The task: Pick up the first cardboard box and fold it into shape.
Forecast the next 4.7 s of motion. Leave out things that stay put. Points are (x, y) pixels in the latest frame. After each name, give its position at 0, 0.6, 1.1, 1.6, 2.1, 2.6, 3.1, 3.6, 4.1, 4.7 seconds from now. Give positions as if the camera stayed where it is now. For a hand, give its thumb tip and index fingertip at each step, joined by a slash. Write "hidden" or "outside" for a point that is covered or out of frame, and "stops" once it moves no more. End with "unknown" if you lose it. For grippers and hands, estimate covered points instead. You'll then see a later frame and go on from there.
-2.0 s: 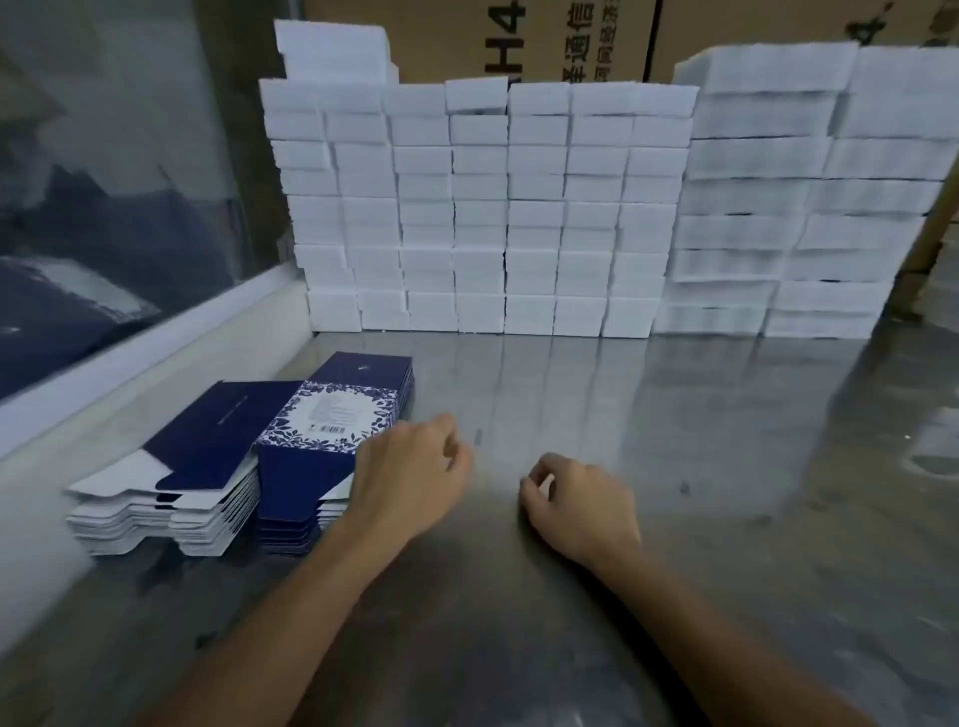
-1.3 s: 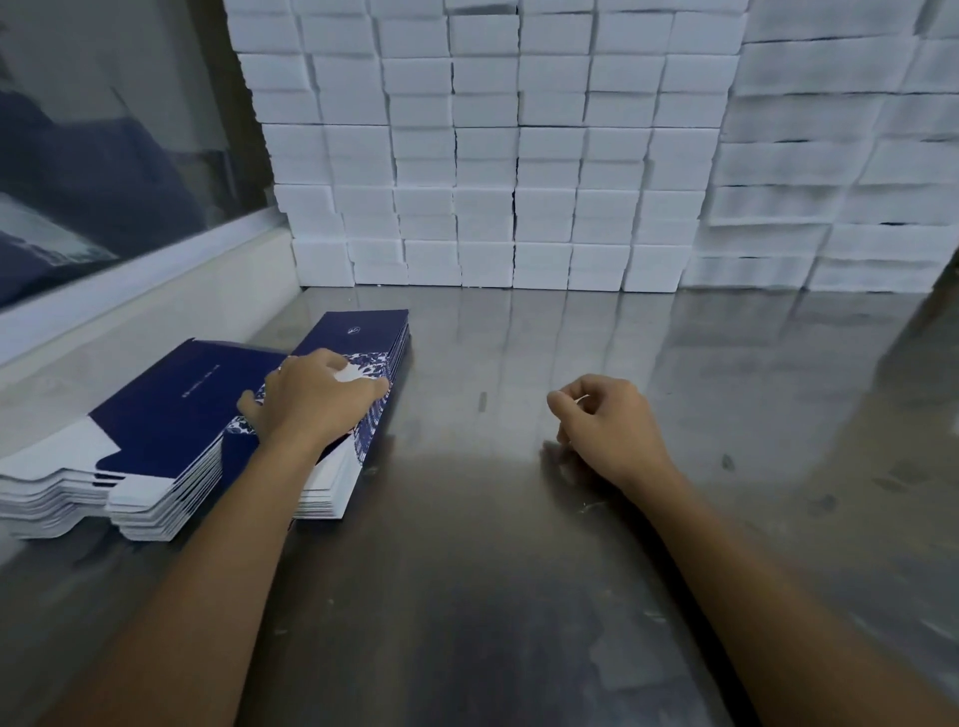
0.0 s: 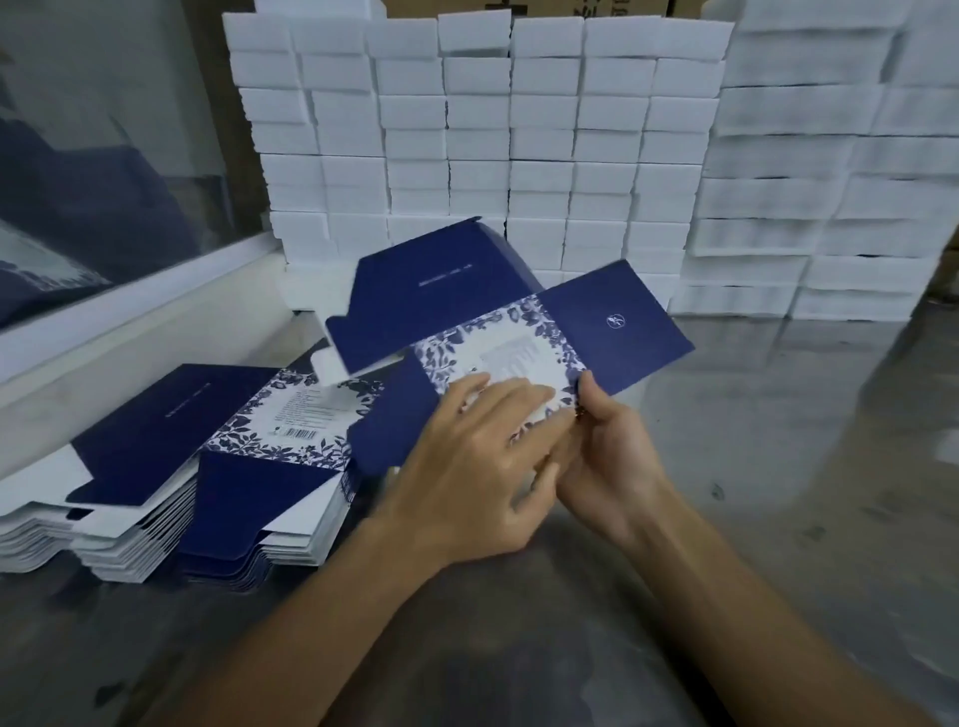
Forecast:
navy floral cardboard box: (482, 342) (521, 389) (523, 332) (487, 328) (515, 357) (536, 372) (492, 360) (474, 350) (515, 367) (489, 336)
left hand: (540, 445)/(556, 405) (377, 391)/(382, 348) (431, 379)/(465, 356) (460, 361)/(528, 355) (453, 417)/(451, 334) (452, 360)/(450, 390) (399, 349)/(409, 375) (394, 355)/(404, 380) (449, 372)/(451, 376) (461, 392)/(467, 434)
right hand: (580, 376)/(521, 373) (617, 370)/(609, 365) (626, 328)/(600, 291) (523, 372)/(511, 328) (584, 374)/(612, 332) (647, 338)/(615, 333) (635, 353)/(614, 328) (534, 442)/(537, 348) (558, 373)/(576, 358) (527, 386)/(540, 438)

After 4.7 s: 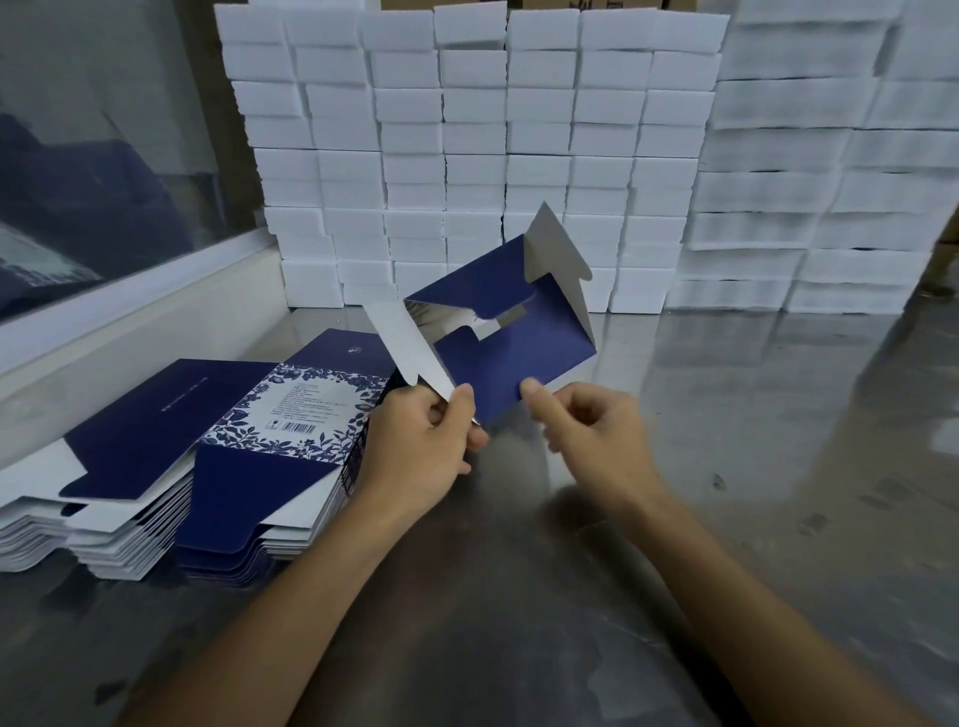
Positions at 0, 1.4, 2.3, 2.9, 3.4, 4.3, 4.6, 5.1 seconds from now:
navy floral cardboard box: (491, 327) (500, 337) (506, 376) (488, 387) (491, 388) (479, 382) (478, 384) (502, 387)
left hand: (462, 385)/(469, 427) (463, 398)/(468, 436) (479, 397)/(440, 321) (467, 352)/(441, 363) (472, 354)/(441, 368) (444, 341)/(423, 362) (452, 345)/(427, 361) (416, 347)/(440, 346)
right hand: (528, 379)/(542, 431) (581, 362)/(567, 407) (613, 337)/(565, 342) (545, 367)/(554, 345) (563, 368)/(559, 370) (529, 446)/(535, 426) (519, 420)/(551, 350) (573, 344)/(563, 362)

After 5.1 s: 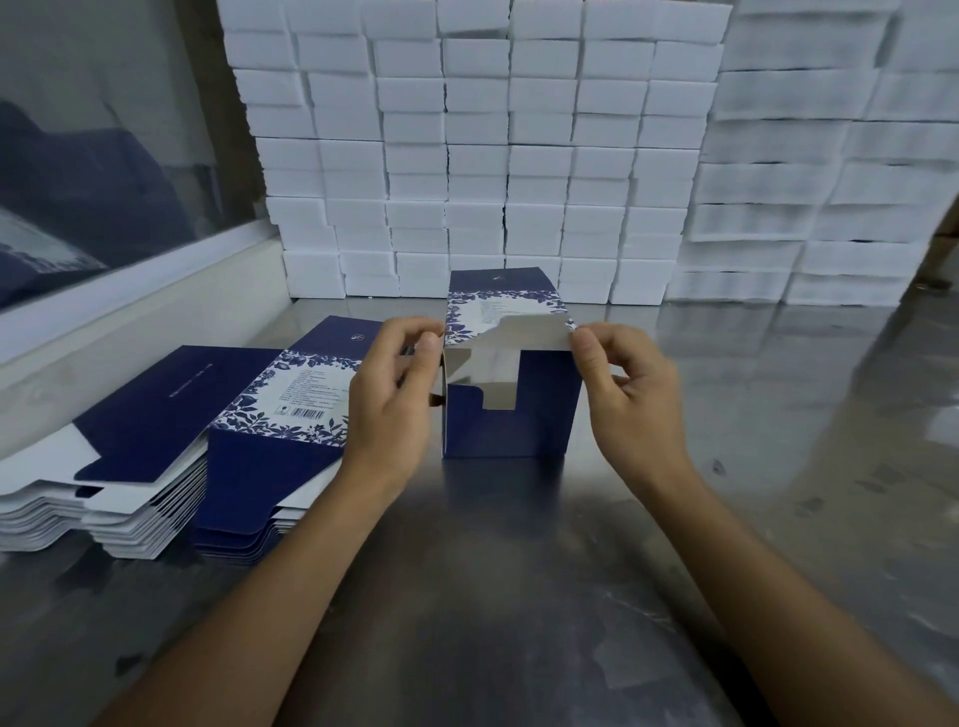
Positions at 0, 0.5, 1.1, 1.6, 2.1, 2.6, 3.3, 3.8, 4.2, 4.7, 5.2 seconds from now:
navy floral cardboard box: (508, 372) (521, 385) (520, 380) (522, 374) (508, 366) (505, 370) (498, 371) (505, 369) (499, 371) (500, 353) (513, 342)
left hand: (424, 332)/(446, 331) (479, 361)/(450, 391) (477, 394)/(454, 421) (466, 426)/(448, 448) (441, 358)/(439, 335) (455, 356)/(455, 333) (456, 354)/(460, 344) (498, 416)/(456, 329) (482, 408)/(441, 327) (503, 389)/(439, 347) (454, 379)/(430, 349)
right hand: (578, 330)/(568, 347) (601, 317)/(607, 371) (591, 331)/(585, 344) (590, 326)/(587, 345) (585, 343)/(562, 339) (540, 366)/(541, 346) (522, 360)/(524, 346) (556, 348)/(554, 335) (509, 413)/(552, 323) (545, 352)/(569, 326) (563, 405)/(568, 381)

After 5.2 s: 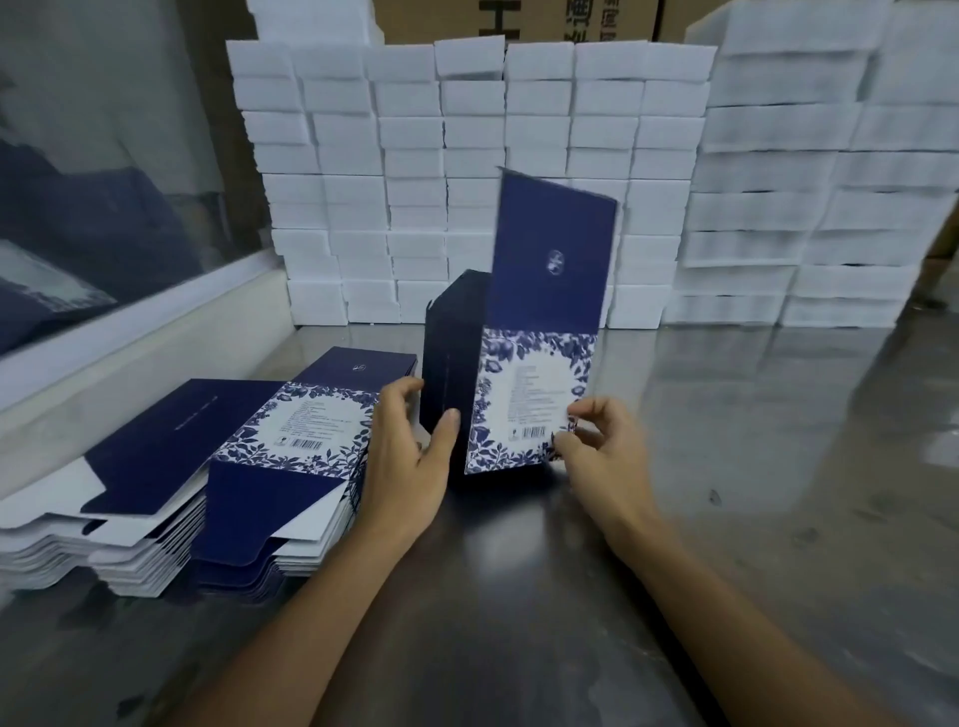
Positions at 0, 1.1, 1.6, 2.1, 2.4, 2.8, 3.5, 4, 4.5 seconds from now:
navy floral cardboard box: (509, 375) (514, 395) (534, 399) (524, 398) (517, 392) (506, 394) (530, 409) (511, 404) (514, 410)
left hand: (452, 413)/(428, 383) (521, 477)/(460, 426) (529, 483)/(484, 428) (522, 479)/(480, 422) (518, 469)/(467, 420) (520, 464)/(470, 414) (520, 422)/(486, 343) (424, 372)/(449, 398) (422, 383)/(418, 426)
right hand: (560, 435)/(564, 413) (604, 369)/(592, 403) (605, 384)/(603, 430) (580, 398)/(565, 430) (610, 364)/(569, 449) (559, 396)/(567, 459) (603, 347)/(560, 352) (604, 359)/(577, 361) (602, 352)/(577, 360)

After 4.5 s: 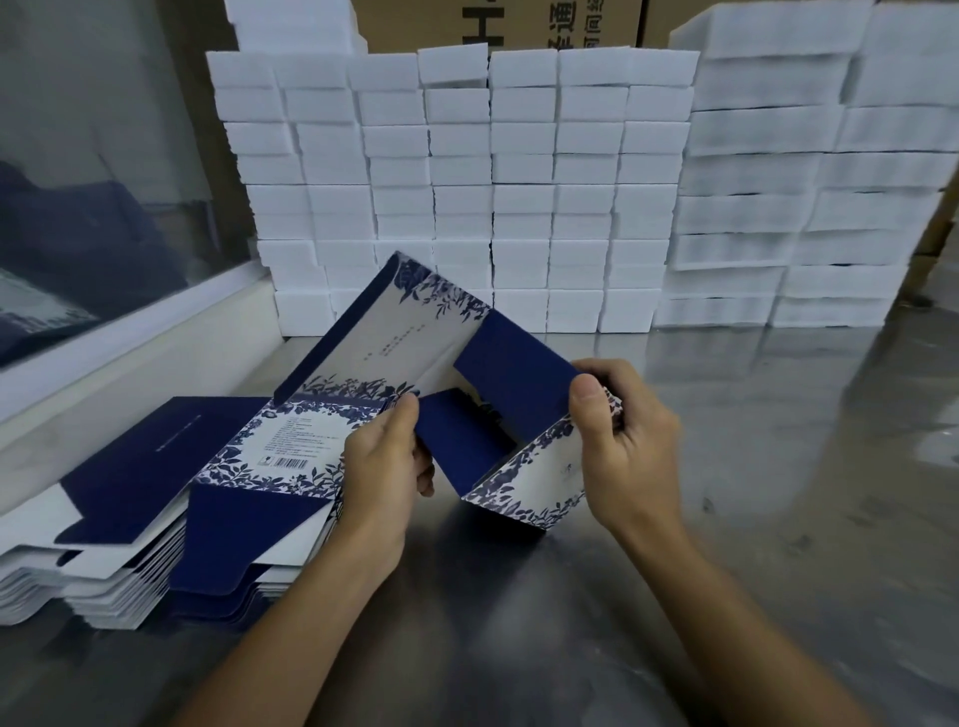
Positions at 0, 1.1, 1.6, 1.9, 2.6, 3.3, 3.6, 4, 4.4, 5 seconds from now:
navy floral cardboard box: (502, 424) (521, 426) (507, 439) (502, 426) (517, 438) (507, 432) (511, 426) (509, 427) (505, 427) (482, 417)
left hand: (409, 398)/(405, 442) (455, 386)/(427, 387) (423, 405)/(442, 407) (461, 404)/(412, 363) (465, 415)/(446, 358) (450, 405)/(453, 381) (455, 405)/(459, 384) (453, 402)/(455, 381) (461, 412)/(451, 378) (481, 426)/(445, 351)
right hand: (588, 366)/(565, 372) (616, 356)/(565, 383) (600, 363)/(602, 407) (594, 363)/(570, 375) (581, 366)/(591, 345) (547, 382)/(541, 370) (485, 414)/(471, 391) (506, 403)/(506, 384) (535, 398)/(538, 376) (538, 405)/(590, 340)

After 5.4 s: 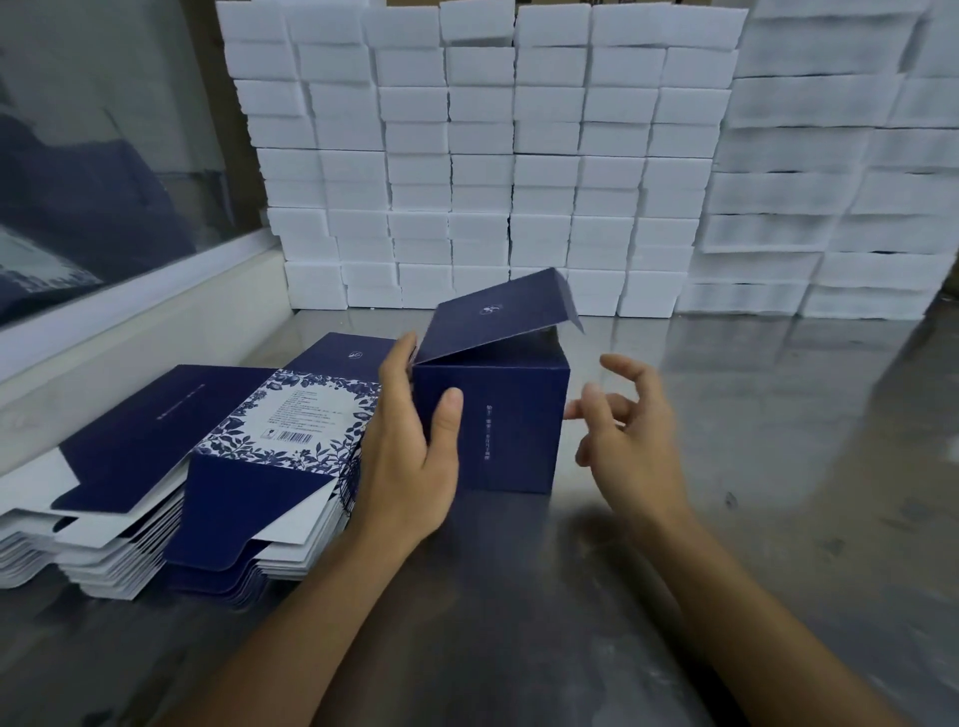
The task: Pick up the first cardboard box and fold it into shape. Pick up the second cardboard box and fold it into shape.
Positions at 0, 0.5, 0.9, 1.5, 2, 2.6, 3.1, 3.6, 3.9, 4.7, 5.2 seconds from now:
navy floral cardboard box: (491, 397) (497, 408) (507, 417) (516, 410) (517, 413) (515, 410) (518, 387) (482, 327) (437, 309) (403, 288) (407, 286)
left hand: (453, 389)/(417, 327) (506, 409)/(407, 319) (477, 384)/(423, 307) (477, 386)/(481, 361) (473, 384)/(479, 361) (460, 379)/(464, 354) (476, 397)/(460, 321) (403, 422)/(384, 393) (378, 419)/(375, 393) stops
right hand: (585, 380)/(598, 356) (508, 428)/(594, 333) (546, 383)/(602, 298) (510, 388)/(500, 368) (541, 382)/(539, 363) (580, 376)/(574, 365) (525, 405)/(520, 355) (488, 345)/(482, 289) (443, 322)/(435, 267) (407, 321)/(406, 273) (370, 331)/(384, 307)

